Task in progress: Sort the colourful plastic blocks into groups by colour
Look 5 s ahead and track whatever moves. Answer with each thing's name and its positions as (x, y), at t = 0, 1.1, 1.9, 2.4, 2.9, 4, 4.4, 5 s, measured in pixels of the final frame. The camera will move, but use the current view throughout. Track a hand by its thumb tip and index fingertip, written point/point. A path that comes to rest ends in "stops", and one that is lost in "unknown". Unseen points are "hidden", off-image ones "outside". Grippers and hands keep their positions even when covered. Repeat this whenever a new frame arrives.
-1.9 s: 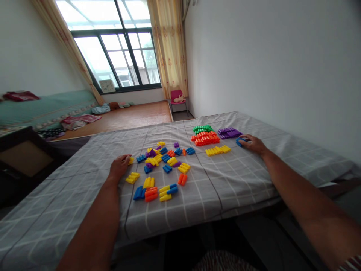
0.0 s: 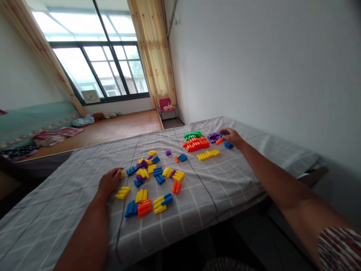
blue plastic block: (224, 136) (183, 157) (233, 144) stops
orange plastic block: (219, 141) (176, 165) (115, 185) (117, 181) (118, 186) stops
blue plastic block: (158, 172) (158, 172) (158, 172) (158, 172) (158, 172) (158, 172) (160, 165) (189, 156)
yellow plastic block: hidden hidden hidden hidden hidden (145, 168) (145, 168) (182, 157)
left hand: (121, 170)/(124, 169) (179, 161)/(176, 152) (118, 178)/(117, 175) (123, 177)/(125, 174) (135, 193)/(134, 188) (137, 181)/(142, 177) (119, 188)/(123, 182) (168, 158)/(168, 152)
right hand: (219, 138)/(217, 133) (185, 161)/(182, 153) (236, 147)/(230, 141) (238, 145)/(234, 139) (243, 141)/(239, 134) (166, 167)/(161, 165) (163, 164)/(159, 161) (188, 154)/(186, 150)

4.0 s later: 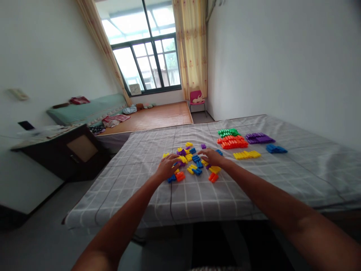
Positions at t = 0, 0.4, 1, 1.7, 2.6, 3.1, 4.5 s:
blue plastic block: (196, 158) (198, 154) (227, 151) (224, 160) (233, 158) (294, 144) (293, 149)
yellow plastic block: (189, 157) (189, 157) (220, 151) (194, 157) stops
blue plastic block: (219, 153) (219, 153) (219, 153) (219, 153) (219, 153) (219, 153) (225, 144)
left hand: (180, 164)/(183, 162) (167, 166)/(169, 162) (207, 150)/(206, 145) (183, 158)/(182, 154) (162, 170)/(162, 169) (162, 169)/(161, 167) (160, 166)/(158, 164)
right hand: (202, 158)/(198, 155) (199, 154)/(196, 151) (226, 150)/(223, 145) (222, 159)/(217, 157) (230, 160)/(226, 153) (292, 146)/(288, 141) (226, 148)/(224, 142)

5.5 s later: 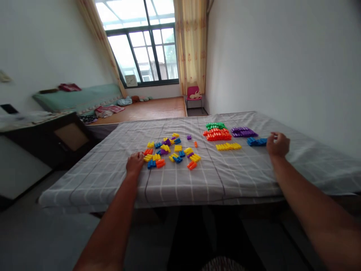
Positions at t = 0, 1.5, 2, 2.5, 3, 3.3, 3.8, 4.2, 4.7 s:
blue plastic block: (182, 154) (258, 136) (253, 139) (248, 140) hidden hidden hidden hidden hidden
blue plastic block: (179, 160) (179, 160) (179, 160) (176, 158) (180, 155) (180, 150) (185, 149) (184, 145) (181, 141)
yellow plastic block: (173, 157) (173, 157) (173, 157) (172, 157) (176, 155) (175, 150) (177, 147) (158, 155) (155, 156)
left hand: (141, 154)/(143, 155) (142, 154)/(143, 153) (142, 155)/(144, 154) (142, 155)/(144, 154) (142, 155)/(144, 154) (142, 155)/(144, 154) (141, 154)/(143, 153) (153, 154)/(156, 148) (155, 154)/(156, 148)
right hand: (268, 135)/(267, 132) (263, 136)/(265, 138) (248, 134)/(247, 132) (175, 162)/(173, 156) (180, 157)/(178, 155) (180, 151)/(179, 149) (180, 144)/(181, 147) (163, 151)/(162, 151) (177, 143)/(176, 141)

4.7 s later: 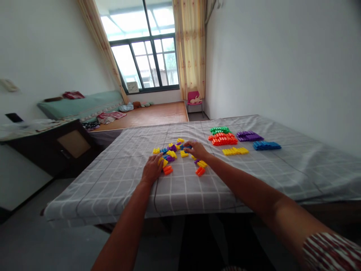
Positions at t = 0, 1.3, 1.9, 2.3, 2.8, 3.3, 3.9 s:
blue plastic block: (189, 147) (210, 146) (273, 135) (269, 141) hidden hidden hidden
left hand: (163, 161)/(164, 154) (154, 157)/(154, 156) (153, 156)/(154, 155) (152, 156)/(154, 155) (151, 157)/(153, 156) (154, 157)/(157, 157) (153, 158)/(156, 156)
right hand: (184, 149)/(183, 147) (209, 150)/(208, 145) (273, 137)/(276, 133) (269, 141)/(271, 137) (268, 137)/(264, 134) (222, 149)/(216, 148) (165, 154)/(162, 150)

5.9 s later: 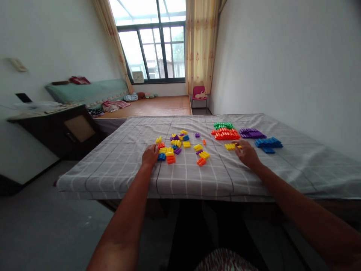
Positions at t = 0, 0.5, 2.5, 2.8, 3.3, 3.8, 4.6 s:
blue plastic block: (186, 138) (185, 138) (275, 153) hidden hidden hidden hidden
blue plastic block: (175, 148) (175, 148) (175, 148) (174, 149) (194, 139) (285, 141) (271, 141)
right hand: (236, 147)/(231, 143) (188, 140)/(184, 137) (196, 148)/(193, 146) (177, 149)/(171, 150) (194, 142)/(194, 137) (287, 144)/(291, 144) (267, 139)/(265, 136)

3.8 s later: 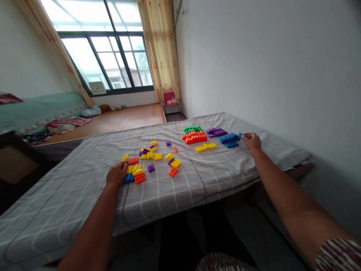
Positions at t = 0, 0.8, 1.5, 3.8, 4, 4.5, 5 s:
orange plastic block: (134, 160) (134, 160) (134, 160) (153, 158) (153, 159) hidden hidden
blue plastic block: (241, 135) (230, 138) hidden hidden hidden hidden hidden
orange plastic block: (140, 178) (140, 178) (140, 178) (140, 178) (140, 178) (152, 170) (163, 163)
yellow plastic block: hidden hidden hidden (152, 166) (152, 166) (163, 160) hidden
left hand: (126, 164)/(128, 163) (127, 161)/(128, 166) (122, 160)/(128, 162) (153, 148)/(152, 145) (147, 171)/(147, 161) (166, 164)/(167, 156) (160, 152)/(160, 147)
right hand: (243, 137)/(245, 137) (227, 137)/(225, 135) (129, 184)/(131, 176) (174, 142)/(175, 143) (174, 140)/(177, 144) (177, 139)/(175, 145) (180, 137)/(178, 141)

